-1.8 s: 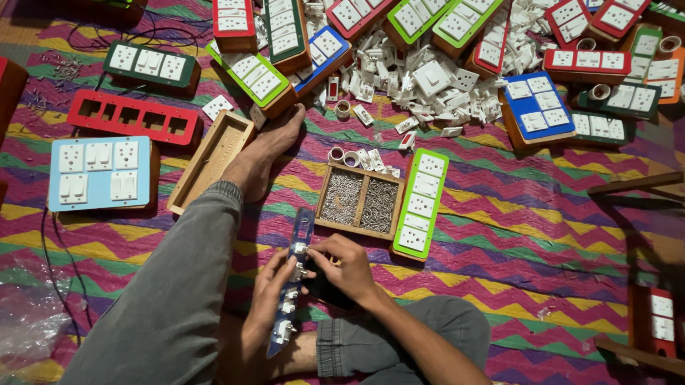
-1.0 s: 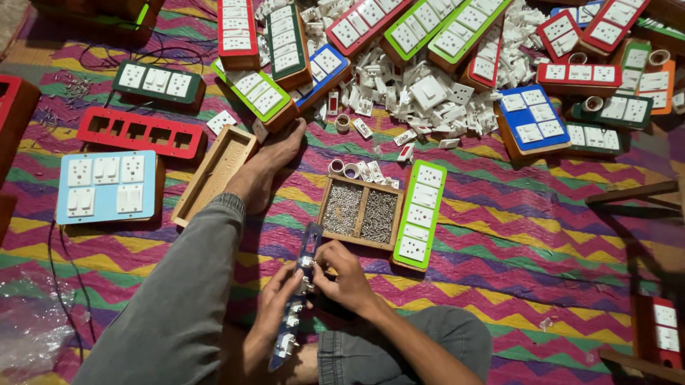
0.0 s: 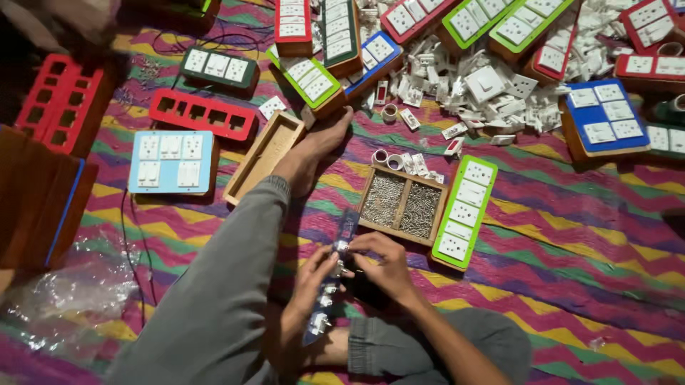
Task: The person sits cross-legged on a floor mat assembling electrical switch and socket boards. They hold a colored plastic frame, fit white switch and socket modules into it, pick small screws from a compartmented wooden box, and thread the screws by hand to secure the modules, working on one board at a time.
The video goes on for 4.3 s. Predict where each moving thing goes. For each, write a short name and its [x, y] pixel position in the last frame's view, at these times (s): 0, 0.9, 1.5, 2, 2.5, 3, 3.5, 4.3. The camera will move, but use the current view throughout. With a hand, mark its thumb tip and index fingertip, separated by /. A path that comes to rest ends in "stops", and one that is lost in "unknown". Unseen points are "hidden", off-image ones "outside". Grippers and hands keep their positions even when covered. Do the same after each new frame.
left hand: [335, 255]/[342, 245] [338, 261]/[350, 255] stops
right hand: [354, 255]/[352, 247] [357, 259]/[360, 249] [358, 259]/[360, 248] [356, 259]/[359, 248] [357, 257]/[358, 249] [357, 259]/[358, 250] [357, 258]/[359, 251] [356, 258]/[361, 257]

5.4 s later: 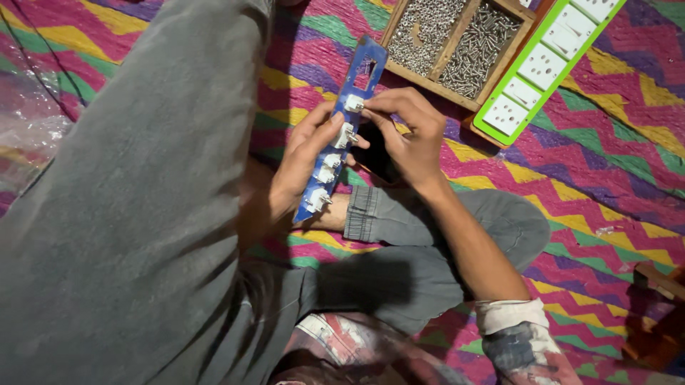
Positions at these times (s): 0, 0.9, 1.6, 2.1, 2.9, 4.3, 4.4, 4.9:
left hand: [337, 117]/[355, 109] [334, 113]/[354, 107] [328, 109]/[353, 103] [328, 93]/[352, 89] [333, 96]/[349, 94] [336, 95]/[355, 89] [337, 98]/[355, 91] [343, 102]/[360, 92]
right hand: [370, 112]/[371, 103] [369, 113]/[371, 99] [375, 102]/[380, 93] [370, 95]/[371, 87] [369, 100]/[379, 98] [374, 97]/[376, 84] stops

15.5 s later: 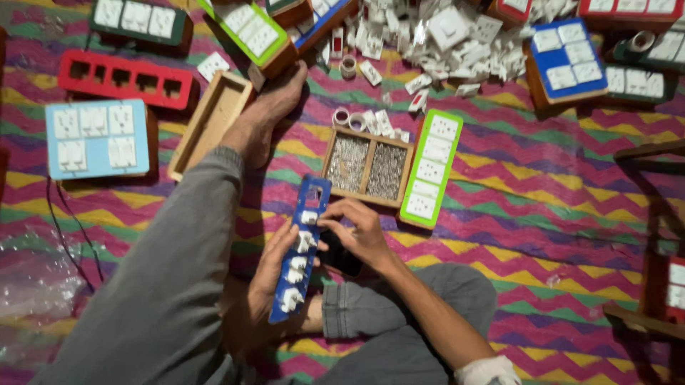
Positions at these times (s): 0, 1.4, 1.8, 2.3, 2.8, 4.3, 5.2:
blue switchboard plate with white modules: [300, 249] [303, 211] [294, 226] [296, 231] [290, 228] [305, 236] [301, 234]
left hand: [296, 227]/[313, 219] [301, 208]/[308, 190] [288, 218]/[299, 205] [290, 219]/[305, 210] [272, 212]/[303, 207] [288, 221]/[320, 226] [281, 218]/[315, 218]
right hand: [321, 222]/[323, 215] [343, 173]/[345, 154] [340, 179]/[340, 170] [345, 172]/[350, 170] [338, 193]/[340, 187] [323, 219]/[330, 213] [325, 228]/[327, 209]

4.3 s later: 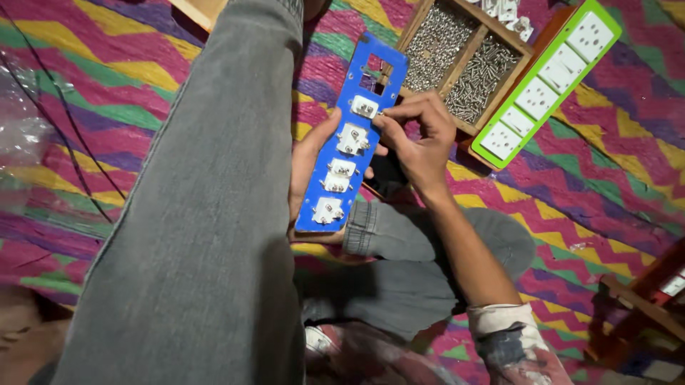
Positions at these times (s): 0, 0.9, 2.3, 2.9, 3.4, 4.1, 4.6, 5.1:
blue switchboard plate with white modules: [351, 136] [348, 132] [349, 130] [360, 138] [342, 148] [335, 145] [343, 150] [347, 150]
left hand: [335, 110]/[373, 127] [327, 104]/[370, 115] [324, 108]/[368, 116] [333, 122]/[348, 102] [363, 127]/[371, 125] [357, 102]/[365, 107] [364, 128]/[369, 113] [360, 144]/[364, 132]
right hand: [377, 118]/[390, 114] [374, 129]/[387, 105] [375, 127]/[384, 118] [392, 118]/[374, 111] [354, 150]/[351, 120] [464, 84]/[473, 74] [475, 80]/[479, 77] [427, 105]/[437, 87]

